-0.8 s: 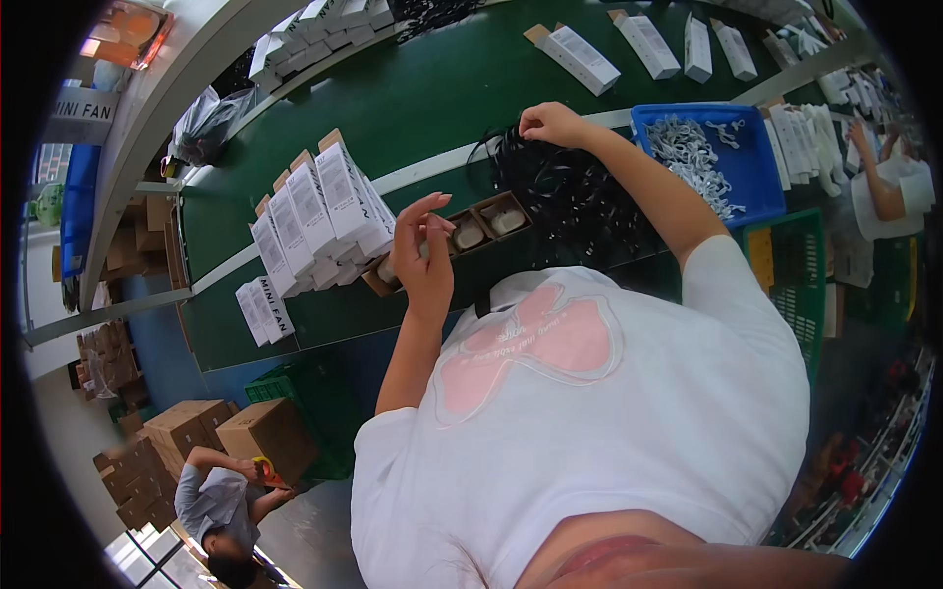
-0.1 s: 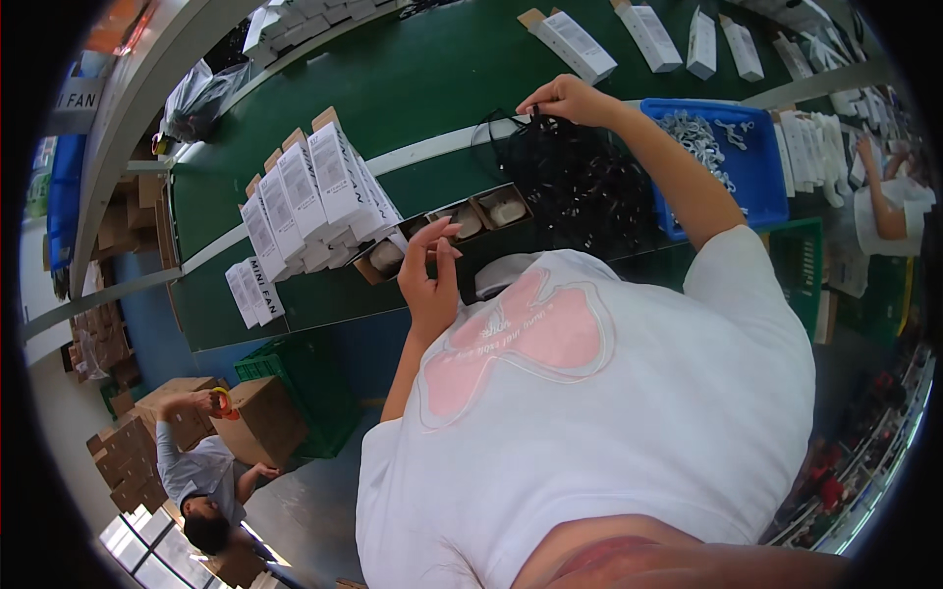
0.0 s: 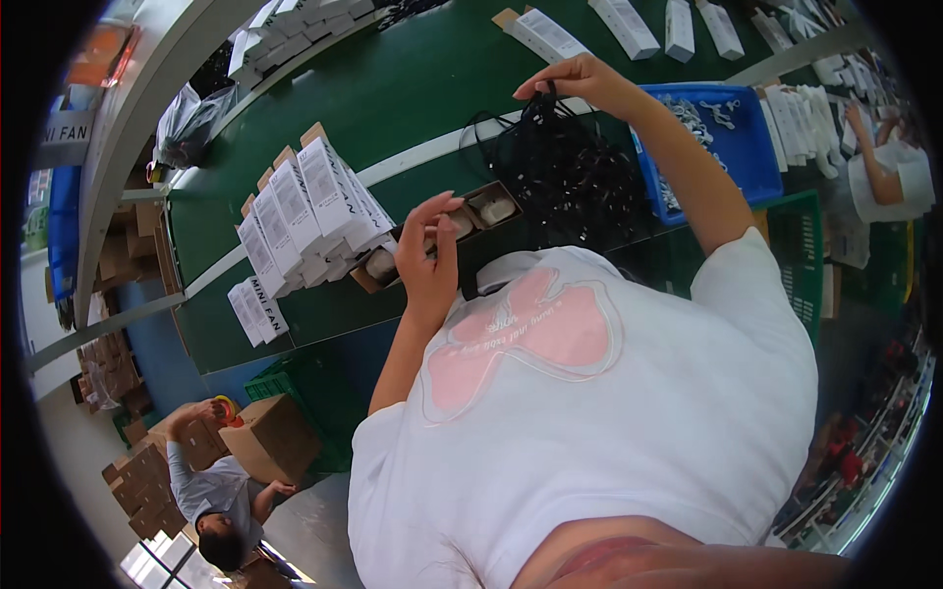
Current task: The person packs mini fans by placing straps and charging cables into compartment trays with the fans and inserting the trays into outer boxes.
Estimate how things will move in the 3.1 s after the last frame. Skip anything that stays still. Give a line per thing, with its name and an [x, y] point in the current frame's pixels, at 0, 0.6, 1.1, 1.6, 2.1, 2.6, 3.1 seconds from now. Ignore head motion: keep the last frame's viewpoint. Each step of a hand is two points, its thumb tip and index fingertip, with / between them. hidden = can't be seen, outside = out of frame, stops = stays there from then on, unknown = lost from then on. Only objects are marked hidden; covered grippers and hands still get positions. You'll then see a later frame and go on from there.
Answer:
black lanyard strap: [545, 106] [739, 103] [644, 208] [615, 177] [578, 200] [505, 227] [454, 268]
coiled white charging cable: hidden hidden hidden [677, 146] [560, 194] [485, 233] [441, 279]
left hand: [446, 219]/[444, 196] [700, 124]/[689, 125] [639, 202]/[623, 210] [619, 165]/[609, 124] [580, 225]/[568, 220] [512, 254]/[502, 256] [445, 268]/[464, 264]
right hand: [541, 88]/[525, 90] [857, 99]/[823, 31] [716, 128]/[720, 122] [684, 147]/[677, 138] [585, 202]/[583, 193] [506, 236]/[503, 227] [460, 267]/[449, 263]

